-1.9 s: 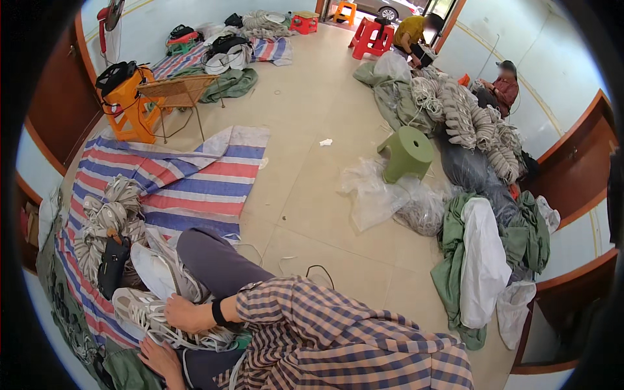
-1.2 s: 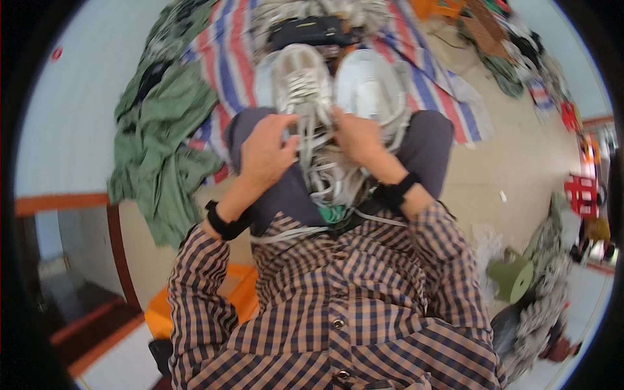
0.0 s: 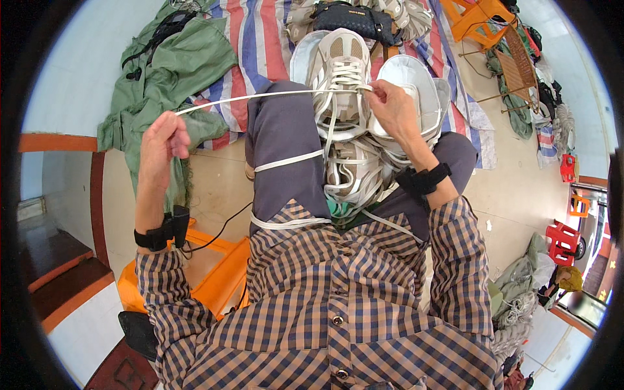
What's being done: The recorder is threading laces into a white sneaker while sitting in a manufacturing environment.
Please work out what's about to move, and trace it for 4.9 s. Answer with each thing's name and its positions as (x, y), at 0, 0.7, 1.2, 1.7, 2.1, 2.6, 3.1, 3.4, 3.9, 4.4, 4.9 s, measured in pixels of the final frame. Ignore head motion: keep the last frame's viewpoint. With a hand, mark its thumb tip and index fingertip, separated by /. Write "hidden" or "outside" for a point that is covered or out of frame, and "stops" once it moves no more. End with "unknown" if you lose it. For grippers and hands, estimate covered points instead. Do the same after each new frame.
flat white shoelace: (327, 91) (348, 88) (345, 88) (338, 92) (345, 97) (364, 105) (365, 110) (379, 125) (357, 128) (370, 129) (372, 103)
left hand: (174, 114)/(183, 128) (333, 103)/(336, 88) (331, 103)/(327, 84) (326, 104)/(326, 85) (326, 103)/(326, 85) (320, 104)/(320, 86) (312, 107)/(314, 90) (307, 103)/(306, 88) (343, 138)/(341, 127) (352, 139)/(350, 139) (358, 103)/(354, 82)
right hand: (367, 93)/(370, 89) (375, 112)/(379, 93) (360, 118)/(360, 105) (333, 137)/(340, 111) (347, 132)/(344, 130) (479, 145)/(475, 130) (476, 186)/(474, 181) (459, 203)/(458, 200) (426, 136)/(421, 127) (554, 75)/(549, 63) (499, 99)/(492, 90)

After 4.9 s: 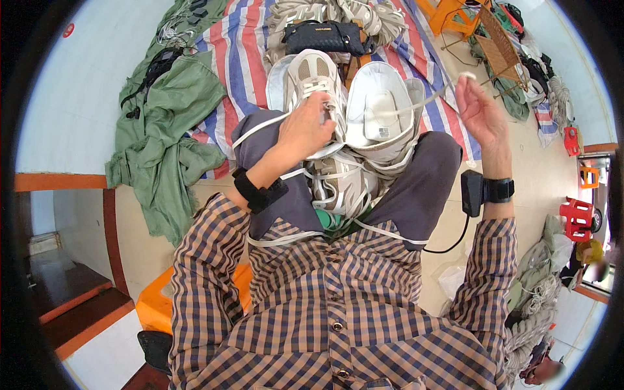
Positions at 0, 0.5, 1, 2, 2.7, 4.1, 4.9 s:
flat white shoelace: (343, 117) (329, 108) (325, 109) (316, 104) (321, 102) (311, 113) (286, 140)
left hand: (330, 119)/(325, 100) (338, 141)/(329, 122) (340, 135)/(332, 119) (328, 134)/(321, 114) (331, 124)/(324, 117) (329, 168)/(325, 176) (182, 289)/(191, 306)
right hand: (472, 86)/(464, 78) (348, 109)/(348, 102) (338, 112)/(336, 104) (331, 114)/(327, 104) (335, 112)/(339, 104) (334, 114)/(335, 106) (343, 115)/(347, 113)

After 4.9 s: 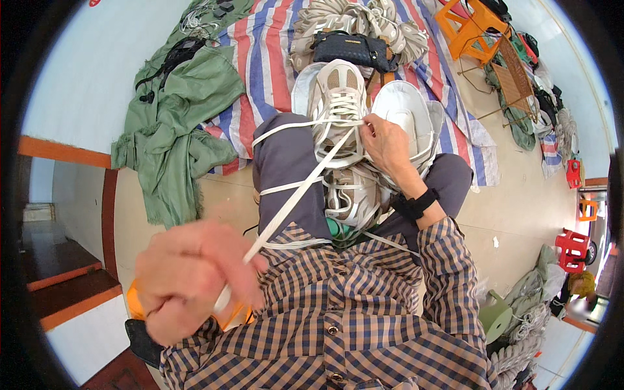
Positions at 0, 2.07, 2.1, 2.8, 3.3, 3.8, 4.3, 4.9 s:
flat white shoelace: (336, 146) (341, 120) (341, 121) (320, 119) (319, 122) (328, 120) stops
left hand: (209, 286)/(213, 305) (318, 124)/(325, 111) (319, 123)/(325, 112) (213, 146)/(215, 145) (237, 209)/(242, 213) (312, 118)/(317, 119) (319, 125)/(320, 123) (324, 150)/(325, 145)
right hand: (364, 128)/(368, 127) (361, 140)/(364, 138) (361, 139)/(364, 138) (362, 139)/(364, 137) (360, 143)/(360, 136) (333, 158)/(331, 133) (341, 135)/(334, 131) (335, 144)/(330, 145)

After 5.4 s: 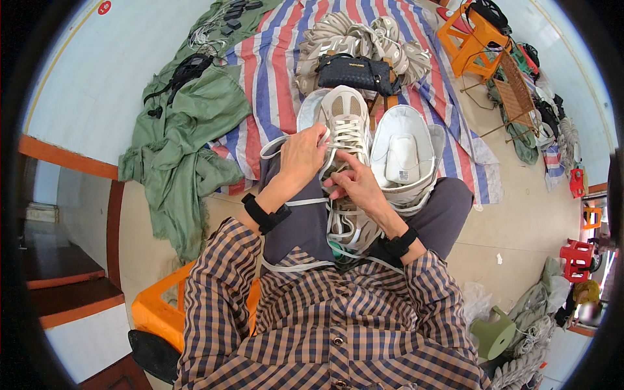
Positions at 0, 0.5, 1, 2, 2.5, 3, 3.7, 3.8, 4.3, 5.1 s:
flat white shoelace: (336, 144) (337, 142) (344, 138) (336, 144) (335, 144) (339, 164) (365, 173) (377, 180) (373, 176) (399, 194)
left hand: (327, 142)/(322, 136) (327, 145)/(326, 136) (335, 145)/(335, 136) (329, 151)/(324, 144) (327, 160)/(322, 147) (331, 153)/(330, 132) (335, 147)/(336, 145) (313, 144)/(318, 140) (331, 144)/(328, 140) (305, 140)/(308, 128)
right hand: (335, 175)/(336, 155) (337, 178)/(336, 158) (331, 177)/(334, 156) (334, 161)/(330, 160) (334, 156)/(327, 160) (378, 231)/(377, 243) (393, 206)/(377, 203) (459, 222)/(445, 219) (520, 268)/(505, 280) (489, 250)/(473, 247)

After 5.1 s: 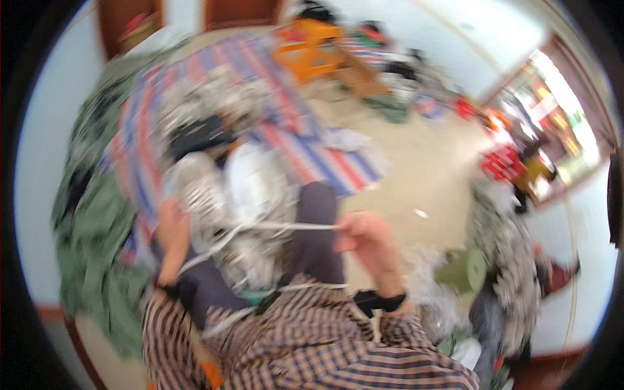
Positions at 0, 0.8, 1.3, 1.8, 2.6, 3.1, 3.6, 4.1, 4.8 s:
flat white shoelace: (255, 225) (230, 226) (214, 217) (219, 230) (221, 251) (209, 224) (213, 216) (215, 214) (220, 220)
left hand: (182, 214)/(179, 202) (203, 215)/(194, 200) (204, 216)/(194, 203) (205, 220)/(196, 208) (229, 233)/(229, 235) (163, 227)/(170, 233) (208, 224)/(194, 203) (209, 221)/(195, 198) (206, 229)/(205, 208)
right hand: (370, 225)/(353, 231) (397, 221)/(392, 236) (231, 220)/(233, 212) (229, 245)/(238, 251) (255, 304)/(252, 306) (306, 255)/(301, 259) (245, 221)/(243, 213) (236, 224)/(241, 232) (268, 235)/(265, 229)

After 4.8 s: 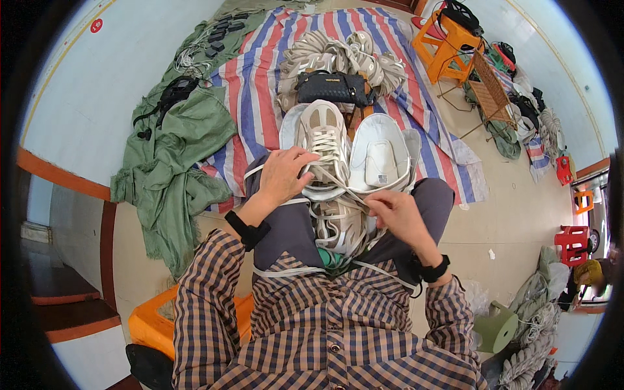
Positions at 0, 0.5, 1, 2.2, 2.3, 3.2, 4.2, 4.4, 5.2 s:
flat white shoelace: (329, 174) (328, 172) (328, 176) (342, 178) (344, 177) (338, 166) (327, 157) stops
left hand: (309, 176)/(316, 157) (309, 174)/(316, 156) (309, 173)/(316, 156) (310, 172)/(316, 154) (310, 167)/(313, 152) (336, 187)/(332, 171) (340, 181)/(337, 166) (342, 181)/(338, 166) (336, 181)/(336, 166)
right hand: (370, 205)/(368, 199) (352, 205)/(351, 197) (352, 203)/(355, 200) (420, 222)/(415, 213) (435, 223)/(430, 216) (424, 152)/(419, 145) (346, 159)/(352, 159) stops

